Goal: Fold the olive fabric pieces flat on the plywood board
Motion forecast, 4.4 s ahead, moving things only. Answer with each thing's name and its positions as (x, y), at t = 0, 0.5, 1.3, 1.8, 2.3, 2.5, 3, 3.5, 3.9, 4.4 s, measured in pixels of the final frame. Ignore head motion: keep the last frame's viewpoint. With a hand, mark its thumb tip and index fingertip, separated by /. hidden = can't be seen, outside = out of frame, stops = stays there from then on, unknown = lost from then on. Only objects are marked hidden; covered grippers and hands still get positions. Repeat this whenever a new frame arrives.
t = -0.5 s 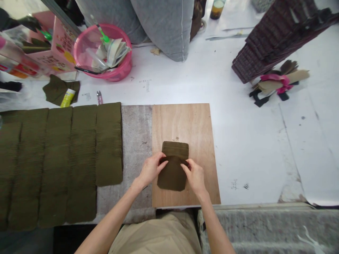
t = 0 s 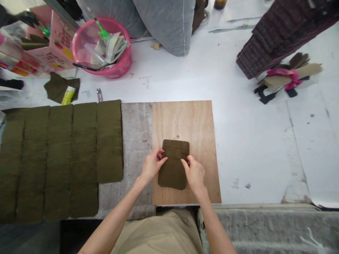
right hand: (184, 159)/(185, 162) (183, 159)/(186, 163) (173, 170)/(169, 165) (183, 168)/(180, 162) (187, 164)/(185, 159) (187, 161)/(187, 158) (184, 157)/(188, 159) (182, 155)/(188, 157) (183, 155)/(186, 161) (182, 155)/(186, 161)

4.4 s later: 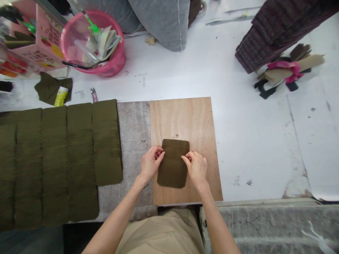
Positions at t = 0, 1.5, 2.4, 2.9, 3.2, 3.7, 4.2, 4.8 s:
left hand: (163, 153)/(163, 152) (164, 152)/(167, 149) (165, 152)/(165, 152) (166, 151)/(162, 155) (166, 152)/(162, 155) (166, 152)/(162, 155) (166, 152)/(162, 154) (167, 151)/(170, 150)
right hand: (182, 154)/(186, 160) (186, 157)/(187, 152) (185, 156)/(187, 154) (186, 156)/(189, 147) (186, 156)/(190, 145) (186, 155)/(189, 148) (185, 154)/(185, 153) (185, 158)/(184, 157)

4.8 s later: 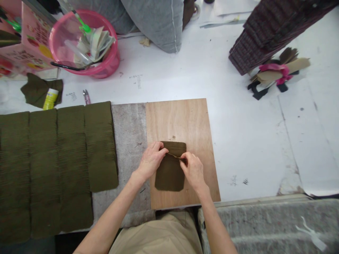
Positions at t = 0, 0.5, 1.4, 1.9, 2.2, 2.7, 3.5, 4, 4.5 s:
left hand: (164, 154)/(167, 153) (166, 157)/(165, 155) (163, 171)/(160, 175) (163, 171)/(160, 175) (161, 171)/(156, 175) (162, 168)/(162, 163) (163, 155)/(167, 146) (165, 156)/(165, 155) (164, 166)/(160, 169)
right hand: (183, 160)/(182, 159) (182, 163)/(187, 150) (182, 163)/(186, 150) (182, 163)/(186, 150) (182, 162)/(187, 150) (177, 166)/(175, 158) (179, 153)/(178, 153) (181, 163)/(184, 157) (180, 165)/(182, 169)

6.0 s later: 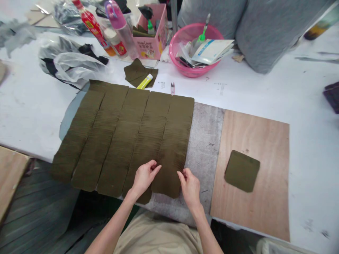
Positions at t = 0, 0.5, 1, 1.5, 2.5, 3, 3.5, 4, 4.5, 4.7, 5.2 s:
left hand: (160, 166)/(155, 171) (160, 162)/(156, 168) (160, 162)/(156, 168) (160, 162)/(155, 168) (160, 162)/(155, 168) (160, 162)/(155, 168) (161, 163)/(155, 168) (161, 162)/(156, 168) (166, 162)/(167, 151) (168, 165)/(168, 151) (169, 165)/(167, 151)
right hand: (180, 171)/(180, 177) (180, 169)/(182, 175) (180, 169)/(182, 175) (180, 169)/(182, 176) (181, 169)/(183, 176) (180, 169)/(183, 175) (181, 169)/(183, 175) (181, 169)/(183, 175) (185, 162)/(186, 160) (184, 157)/(184, 155) (180, 156)/(183, 160)

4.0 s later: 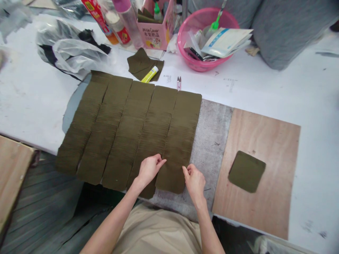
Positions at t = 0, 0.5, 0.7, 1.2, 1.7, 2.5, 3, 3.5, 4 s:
left hand: (166, 160)/(160, 165) (170, 160)/(172, 149) (172, 162)/(172, 149) (173, 163)/(172, 149) (172, 163)/(172, 149) (172, 162)/(172, 149) (174, 163)/(172, 149) (175, 165)/(176, 151) (185, 173)/(187, 158)
right hand: (185, 167)/(187, 173) (190, 161)/(191, 159) (189, 156)/(189, 153) (185, 155)/(188, 158) (185, 154)/(187, 158) (183, 163)/(188, 169) (184, 162)/(188, 167) (184, 164)/(187, 164) (231, 175)/(228, 170)

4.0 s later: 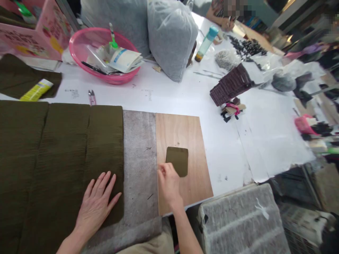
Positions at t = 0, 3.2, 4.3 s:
small square stack of olive fabric pieces: (177, 161) (182, 233) (179, 207)
right hand: (161, 171)/(159, 168) (197, 237)/(197, 227) (189, 211)/(184, 204)

